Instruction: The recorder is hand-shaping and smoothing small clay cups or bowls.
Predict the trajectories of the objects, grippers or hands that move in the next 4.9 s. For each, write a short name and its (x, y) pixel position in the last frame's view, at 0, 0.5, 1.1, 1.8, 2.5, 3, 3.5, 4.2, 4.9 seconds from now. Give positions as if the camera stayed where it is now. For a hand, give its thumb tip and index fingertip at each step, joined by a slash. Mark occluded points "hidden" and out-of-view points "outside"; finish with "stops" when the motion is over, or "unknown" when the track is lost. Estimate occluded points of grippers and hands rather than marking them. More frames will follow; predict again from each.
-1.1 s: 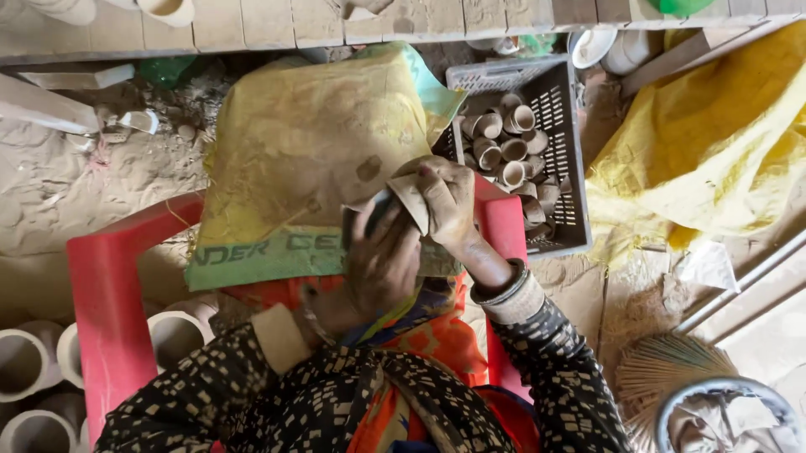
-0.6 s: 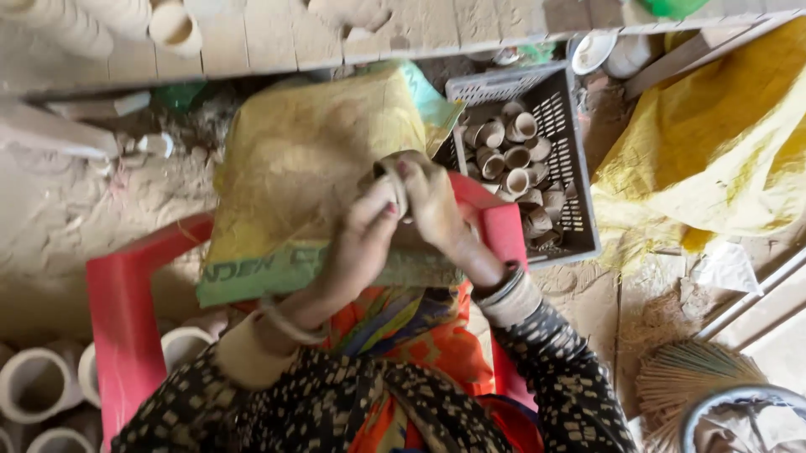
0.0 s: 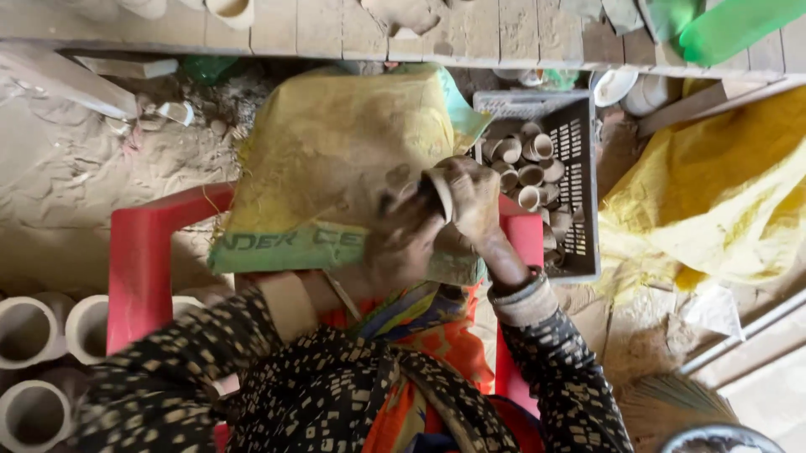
small clay cup: (446, 196) (492, 184) (447, 200) (442, 212) (441, 211) (447, 216) (385, 198) (401, 189) (461, 184)
piece of sandpaper: (413, 199) (362, 183) (363, 175) (394, 169) (392, 171) (350, 175) (377, 185) (393, 171) (361, 188)
left hand: (439, 232)/(452, 213) (349, 187)/(362, 165) (400, 207)/(393, 155) (439, 212)/(439, 163) (434, 216)/(434, 171) (366, 181)/(369, 139) (339, 176)/(354, 158) (376, 164)/(389, 158) (328, 176)/(345, 169)
right hand: (450, 170)/(435, 163) (516, 162)/(465, 172) (473, 163)/(440, 166) (433, 201)/(443, 177) (433, 202)/(439, 183) (434, 210)/(430, 184) (399, 198)/(406, 171) (428, 186)/(433, 163) (489, 152)/(443, 158)

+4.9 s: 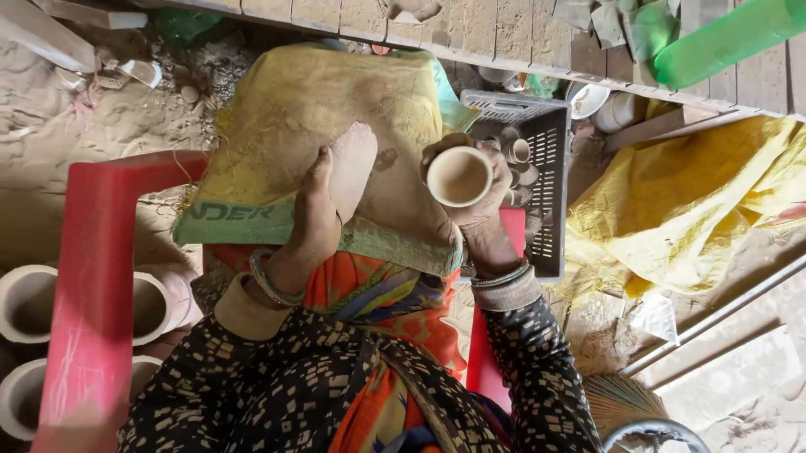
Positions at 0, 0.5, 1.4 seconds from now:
small clay cup: (460, 176) (450, 173) (442, 167)
piece of sandpaper: (351, 169) (362, 171) (369, 168)
left hand: (319, 151)/(335, 146) (339, 165)/(363, 162) (391, 201)/(410, 173)
right hand: (492, 147)/(444, 148) (477, 144)/(438, 144) (471, 140)/(437, 134)

